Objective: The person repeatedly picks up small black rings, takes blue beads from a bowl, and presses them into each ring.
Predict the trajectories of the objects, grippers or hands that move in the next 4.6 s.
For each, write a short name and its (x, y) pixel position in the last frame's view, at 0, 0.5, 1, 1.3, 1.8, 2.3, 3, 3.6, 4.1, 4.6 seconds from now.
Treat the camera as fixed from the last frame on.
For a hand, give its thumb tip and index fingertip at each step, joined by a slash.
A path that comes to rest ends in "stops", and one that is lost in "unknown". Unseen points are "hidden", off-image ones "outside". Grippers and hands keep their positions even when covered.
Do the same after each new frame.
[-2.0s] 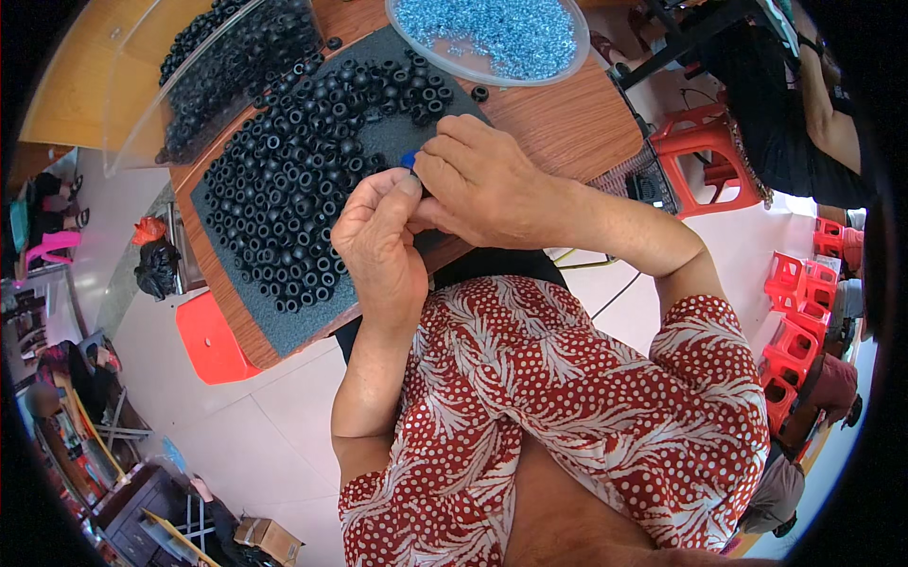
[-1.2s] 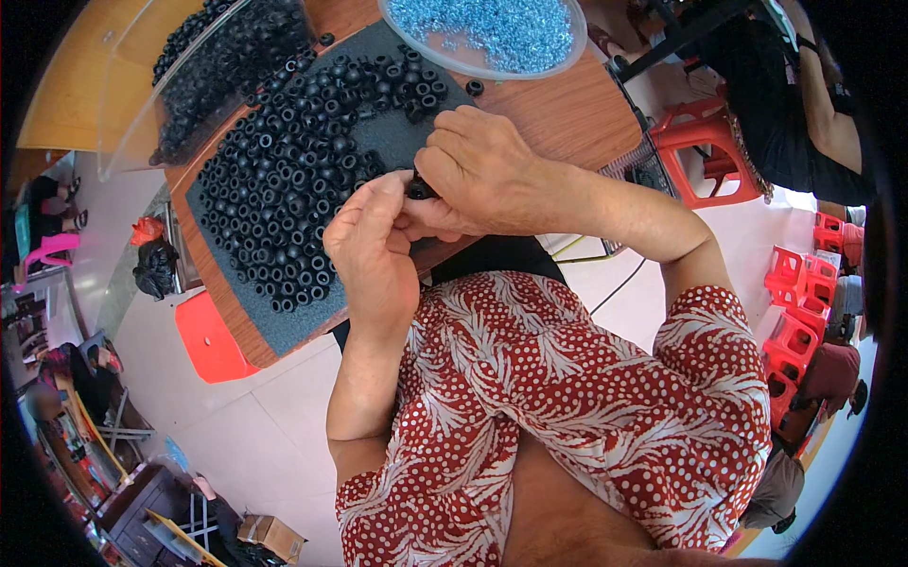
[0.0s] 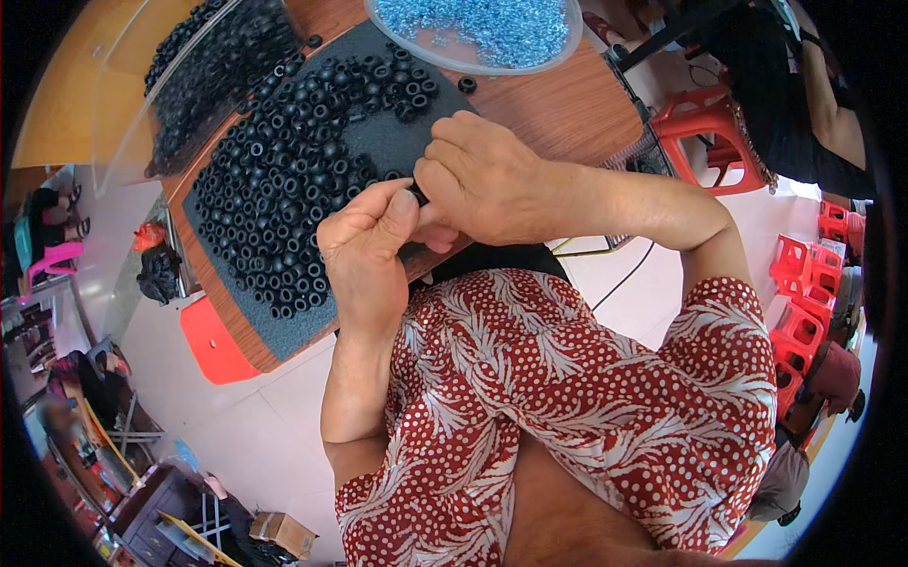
small black ring: hidden hidden hidden hidden (401, 132) (398, 156) (431, 180) (445, 190) (432, 179) (423, 179)
left hand: (405, 188)/(430, 182) (426, 194)/(451, 200) (410, 138)/(416, 122) (418, 142)/(421, 133) (401, 136)/(402, 123) (376, 156)/(383, 144) (423, 178)/(439, 169) (438, 187)/(455, 180) (418, 177)/(440, 166) (407, 180)/(431, 164)
right hand: (440, 210)/(443, 184) (456, 225)/(466, 199) outside outside outside (425, 156)/(428, 136) (467, 78)/(477, 58) (460, 45)/(449, 35) (451, 49)/(451, 38) (452, 42)/(450, 31)

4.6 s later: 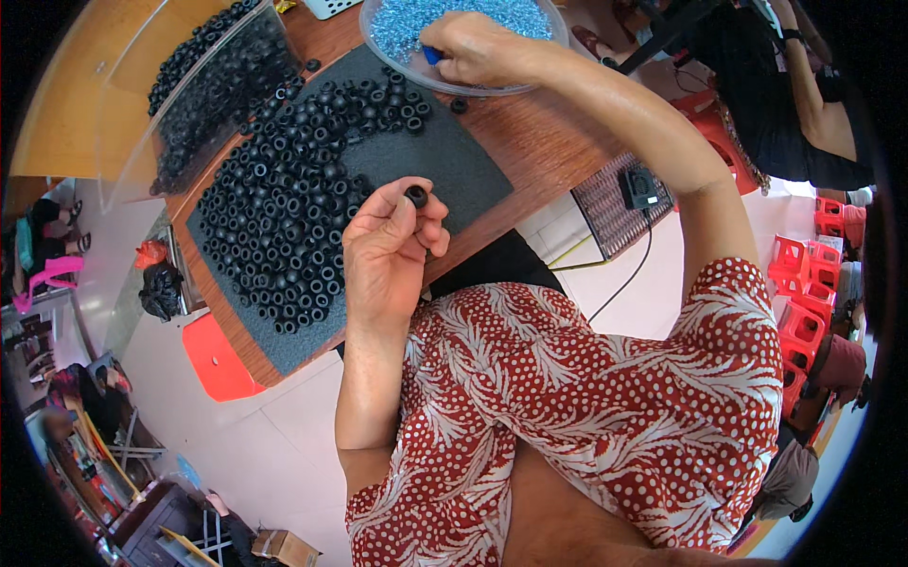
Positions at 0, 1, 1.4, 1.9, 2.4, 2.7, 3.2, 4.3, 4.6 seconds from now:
small black ring: (416, 196) (400, 199) (394, 214) (394, 216) (385, 197) (386, 198) (388, 199) (395, 208) (399, 210)
small black ring cap: hidden hidden hidden hidden (382, 187) (388, 190) (393, 181) (397, 202) (401, 204)
left hand: (400, 197)/(423, 182) (394, 203)/(401, 183) (383, 218)/(398, 200) (380, 220)/(396, 201) (372, 207)/(384, 182) (374, 210)/(381, 186) (378, 206)/(385, 182) (399, 211)/(398, 188) (398, 214)/(399, 194)
right hand: (440, 64)/(438, 53) (409, 186)/(429, 181) (372, 138)/(364, 129) (383, 150)/(366, 147) (398, 193)/(393, 181) (411, 194)/(404, 174) (408, 194)/(401, 169) (426, 200)/(419, 184) (420, 202)/(417, 186)

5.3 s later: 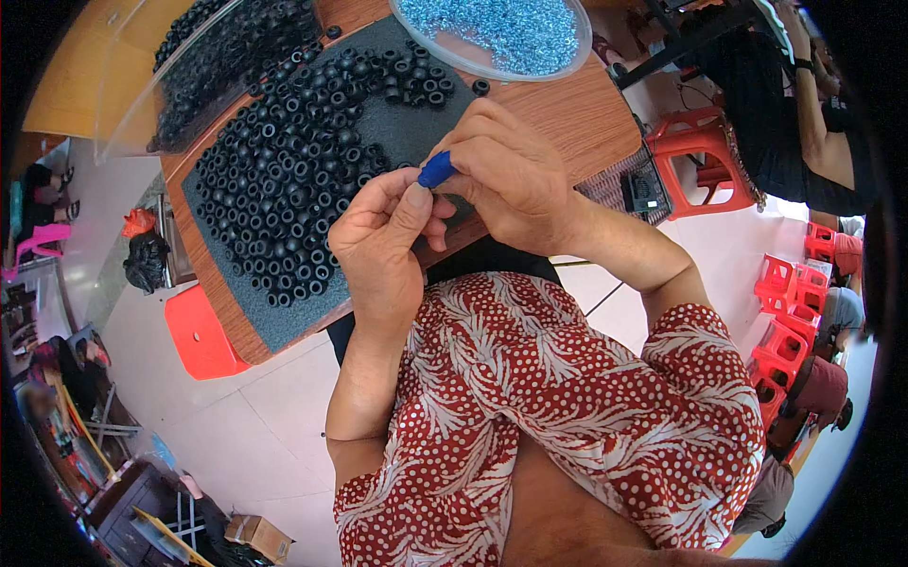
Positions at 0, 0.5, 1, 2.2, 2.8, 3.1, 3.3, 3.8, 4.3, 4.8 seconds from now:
small black ring: (428, 189) (425, 181) (430, 191) (452, 186) hidden hidden hidden hidden hidden hidden
left hand: (418, 184)/(426, 172) (408, 180)/(418, 172) (407, 176)/(427, 170) (428, 184)/(455, 195) (496, 135)/(498, 116) (495, 121)/(489, 112) (492, 123)/(484, 117) (515, 136)/(507, 132) (515, 140)/(515, 133) (489, 177)/(478, 163)
right hand: (445, 184)/(445, 163) (441, 207)/(436, 153) (427, 205)/(455, 181) (454, 191)/(483, 172) outside outside outside (477, 47)/(481, 38) (458, 59)/(456, 52) (452, 49)/(449, 40)

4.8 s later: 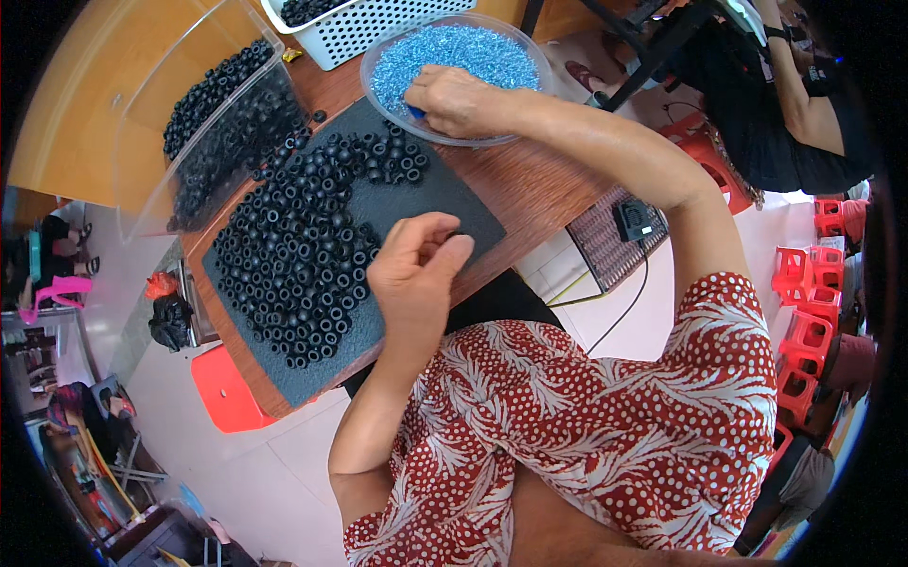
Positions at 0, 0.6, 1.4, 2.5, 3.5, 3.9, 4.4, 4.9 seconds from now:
small black ring: hidden (406, 249) (401, 250) (399, 256) (413, 269) (398, 268) (394, 268) (385, 260)
small blue bead: hidden hidden hidden hidden (420, 265) (406, 261) (400, 259) hidden
left hand: (467, 240)/(456, 228) (399, 246)/(406, 228) (391, 244)/(403, 226) (394, 254)/(402, 238) (408, 265)/(418, 250) (392, 266)/(408, 249) (387, 265)/(404, 248) (376, 263)/(387, 243)
right hand: (428, 116)/(424, 107) (420, 105)/(407, 97) (402, 236)/(392, 221) (416, 246)/(416, 234) (424, 175)/(415, 171) (410, 184)/(410, 176) (403, 186)/(405, 179) (399, 241)/(401, 231)

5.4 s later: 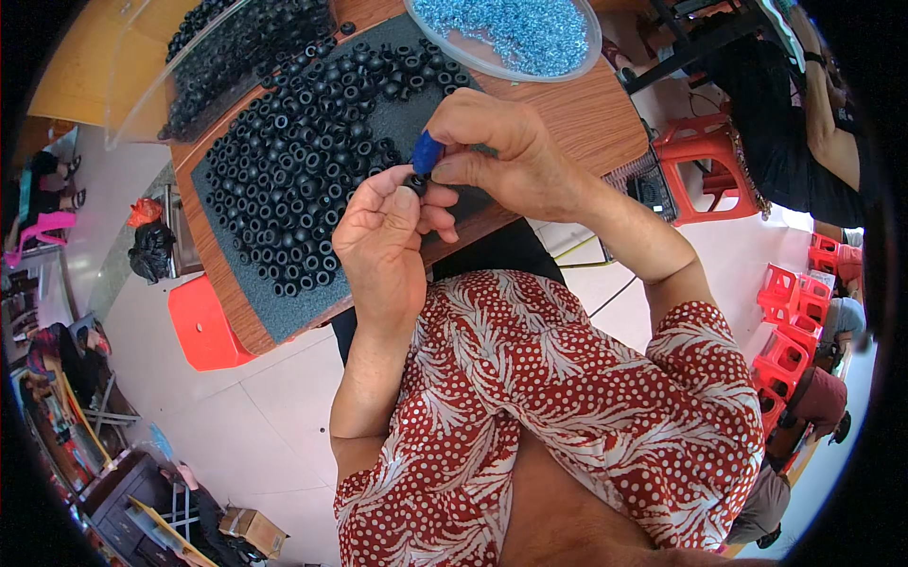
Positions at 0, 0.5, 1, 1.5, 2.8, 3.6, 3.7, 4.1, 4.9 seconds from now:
small black ring: (416, 184) (415, 187) (410, 186) (408, 184) hidden (437, 179) (437, 172) (439, 166) (438, 186)
left hand: (403, 187)/(413, 167) (413, 189)/(415, 171) (413, 188)/(410, 171) (410, 183)/(410, 167) (408, 175)/(418, 166) (413, 172)/(451, 180) (420, 170)/(453, 165) (420, 162)/(453, 163) (420, 178)/(451, 195)
right hand: (441, 173)/(440, 151) (439, 181)/(436, 161) (431, 184)/(426, 170) (433, 178)/(433, 164) (429, 201)/(449, 176) (451, 205)/(472, 183) (454, 202)/(473, 178) (451, 188)/(455, 155) (452, 201)/(477, 180)

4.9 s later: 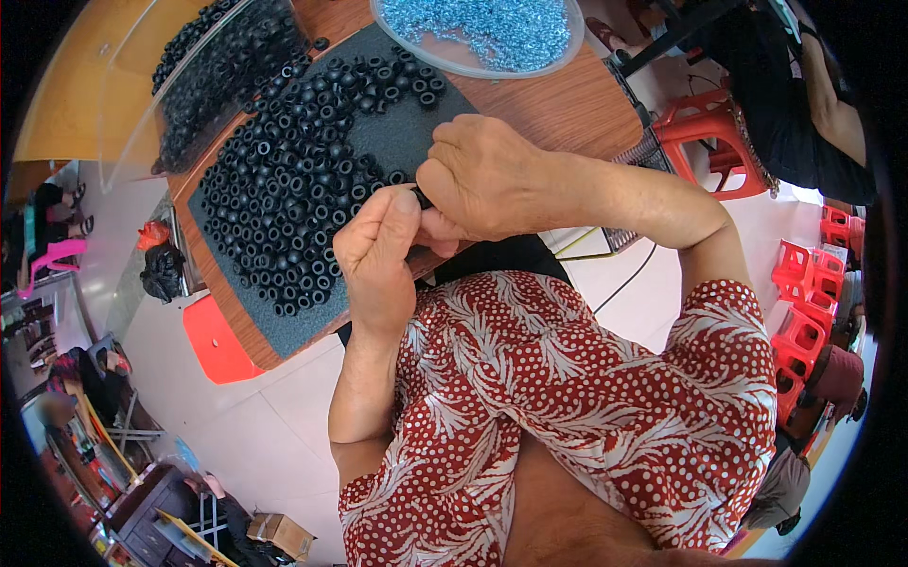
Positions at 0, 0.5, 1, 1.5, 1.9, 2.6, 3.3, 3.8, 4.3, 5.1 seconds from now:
small black ring: (421, 197) (428, 172) hidden hidden hidden hidden hidden hidden hidden hidden
small black ring: hidden hidden hidden hidden hidden (419, 186) (414, 190) (418, 191) (422, 191) (395, 168)
left hand: (400, 192)/(435, 205) (407, 176)/(441, 189) (447, 142)/(449, 134) (423, 113)/(427, 106) (431, 150)/(433, 148) (418, 188)/(410, 162) (411, 189)/(404, 167) unknown
right hand: (438, 210)/(460, 187) (431, 192)/(462, 167) outside outside (464, 32)/(466, 24) (454, 47)/(457, 38) (450, 47)/(448, 36) (454, 54)/(448, 45) (448, 51)/(452, 43) (435, 155)/(442, 138)

